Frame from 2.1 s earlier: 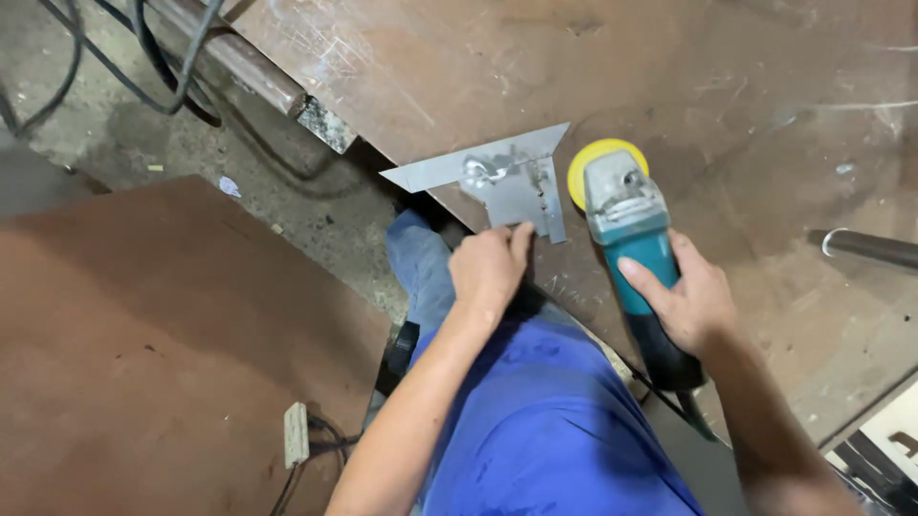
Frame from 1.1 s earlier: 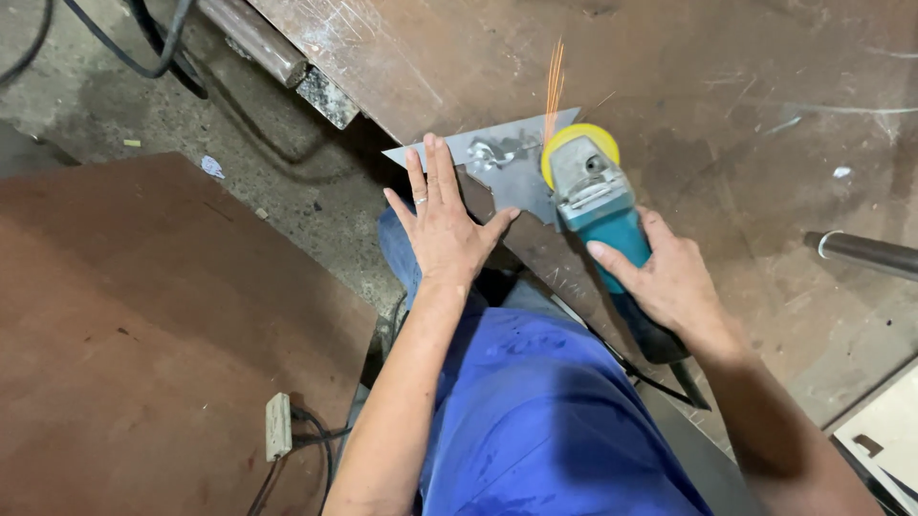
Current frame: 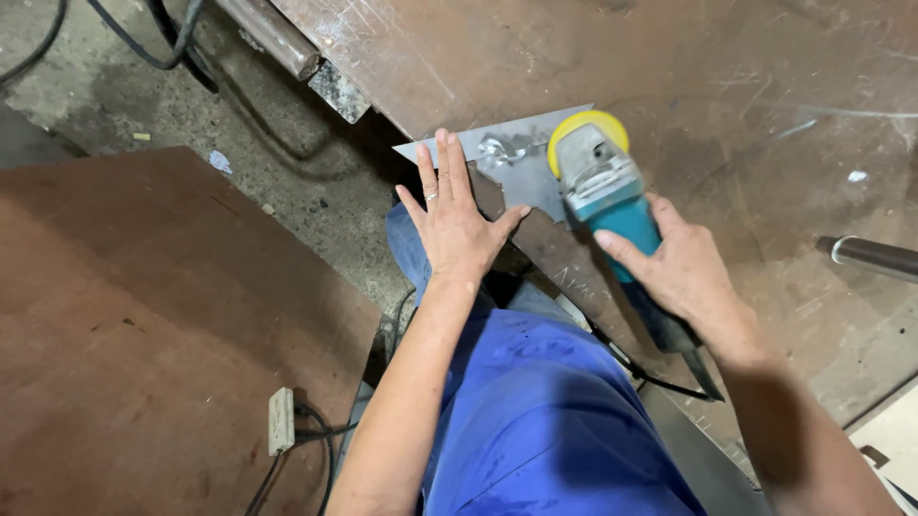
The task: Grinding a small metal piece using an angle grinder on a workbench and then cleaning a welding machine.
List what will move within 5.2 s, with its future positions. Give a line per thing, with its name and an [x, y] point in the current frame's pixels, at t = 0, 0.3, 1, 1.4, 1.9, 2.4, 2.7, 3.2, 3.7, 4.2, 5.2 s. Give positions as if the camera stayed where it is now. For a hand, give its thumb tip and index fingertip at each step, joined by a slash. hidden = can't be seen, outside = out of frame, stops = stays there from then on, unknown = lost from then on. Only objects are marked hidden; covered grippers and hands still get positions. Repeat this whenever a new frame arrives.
teal angle grinder: [620, 224] [622, 219] [622, 223] [633, 220] [625, 224] [629, 234] [627, 223] [629, 212] [631, 216] [634, 220] [599, 220]
right hand: [608, 235]/[650, 194] [605, 232]/[645, 190] [607, 232]/[649, 194] [610, 235]/[652, 196] [610, 237]/[654, 193] [616, 242]/[657, 201] [615, 234]/[656, 192] [611, 223]/[653, 181] [612, 228]/[649, 188] [616, 226]/[654, 187] [591, 233]/[629, 190]

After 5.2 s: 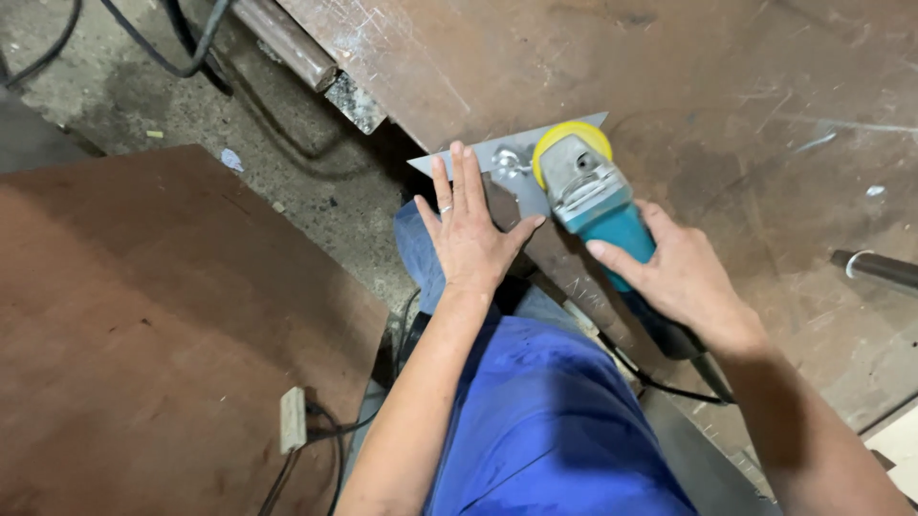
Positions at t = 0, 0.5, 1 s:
teal angle grinder: [614, 234] [709, 194] [716, 132]
small welded sheet metal piece: [522, 166] [554, 154] [547, 149]
left hand: [541, 226]/[464, 151] [526, 227]/[480, 181] [716, 234]/[674, 189]
right hand: [606, 248]/[644, 204] [724, 202]/[669, 191] [622, 176]/[597, 169]

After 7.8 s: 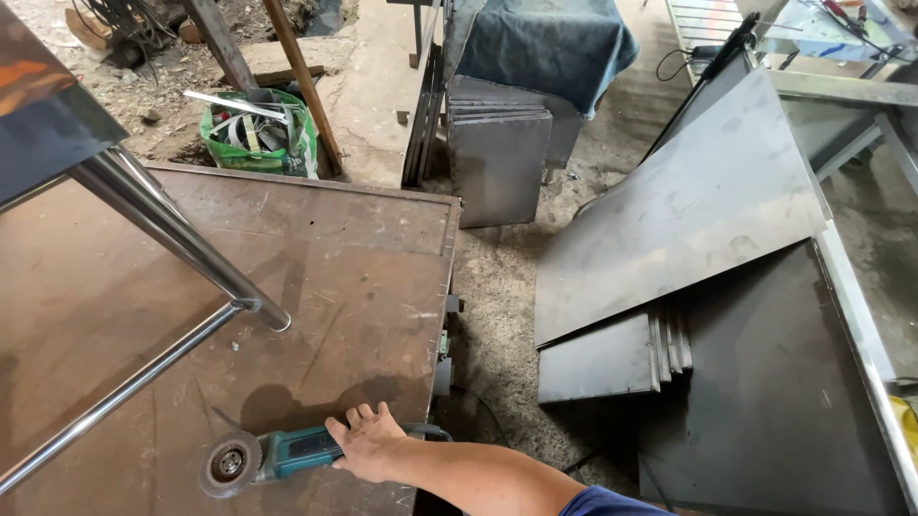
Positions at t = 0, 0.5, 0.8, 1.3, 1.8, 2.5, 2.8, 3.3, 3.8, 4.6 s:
teal angle grinder: [297, 451] [298, 452] [302, 437] [307, 443] [297, 422] [303, 462] [303, 462] [303, 462] hidden hidden
right hand: [336, 467]/[332, 422] [335, 468]/[331, 422] [339, 468]/[337, 421] [346, 455]/[338, 407] [349, 441]/[340, 391] outside outside outside outside outside

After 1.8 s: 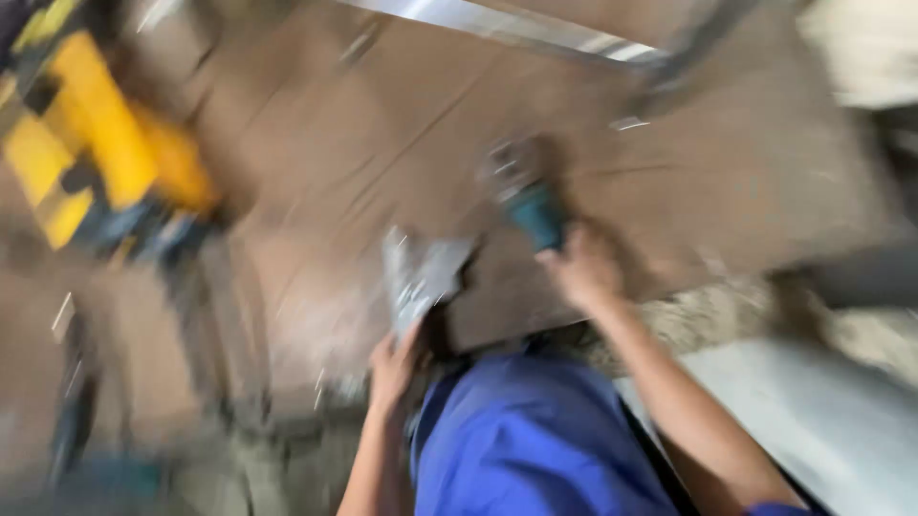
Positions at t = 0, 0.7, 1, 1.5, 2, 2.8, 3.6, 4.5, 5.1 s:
teal angle grinder: [534, 212] [518, 242] [518, 242] [518, 242] hidden hidden hidden hidden hidden
small welded sheet metal piece: [420, 280] [279, 406] outside outside outside outside outside outside outside
left hand: [409, 334]/[418, 348] [389, 394]/[402, 397] [366, 488]/[379, 482] outside outside outside outside outside outside
right hand: [536, 265]/[571, 231] [444, 302]/[437, 294] [364, 436]/[340, 411] outside outside outside outside outside outside

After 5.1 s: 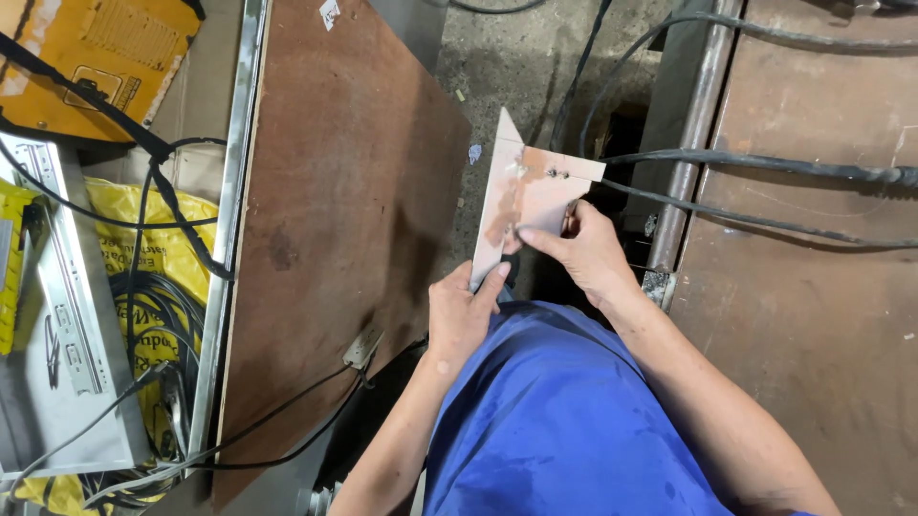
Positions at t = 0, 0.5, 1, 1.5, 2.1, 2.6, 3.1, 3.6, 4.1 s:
small welded sheet metal piece: [529, 192] [523, 190] [495, 192] [435, 188] [431, 193] [427, 193] [424, 193] [384, 184] [335, 173]
left hand: [506, 267]/[496, 282] [499, 265]/[495, 280] [504, 272]/[496, 254] [486, 276]/[508, 262] [488, 278]/[505, 266] [486, 277]/[503, 264] [479, 277]/[495, 261] [414, 259]/[391, 266] [357, 247]/[341, 254]
right hand: [528, 233]/[547, 223] [558, 213]/[552, 217] [546, 236]/[536, 226] [548, 238]/[539, 230] [543, 237]/[534, 232] [541, 234]/[533, 233] [538, 235]/[535, 239] [538, 248]/[550, 258] [529, 237]/[535, 247]

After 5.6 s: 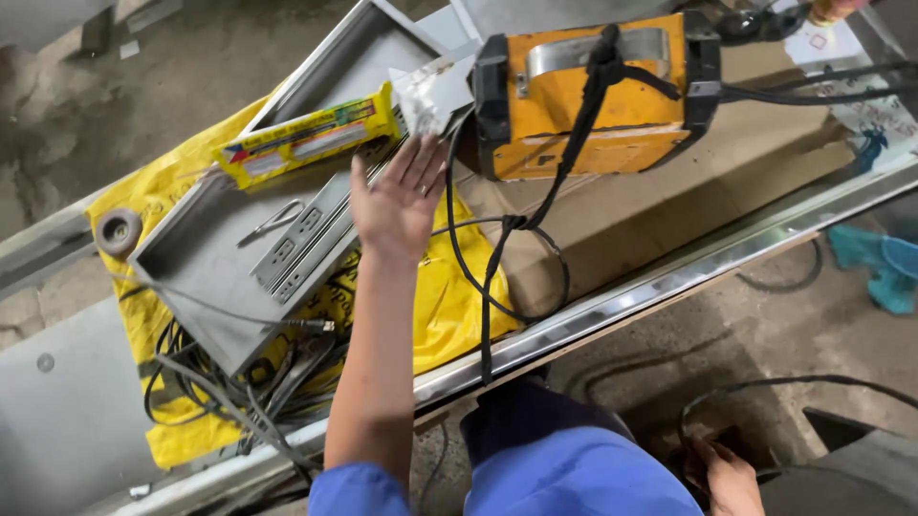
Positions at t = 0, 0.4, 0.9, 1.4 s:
left hand: [365, 148]/[414, 142] [434, 200]/[431, 220] [689, 313]/[685, 303] outside
right hand: [699, 440]/[693, 438] [689, 442]/[685, 456] [730, 436]/[722, 441] outside/[902, 409]

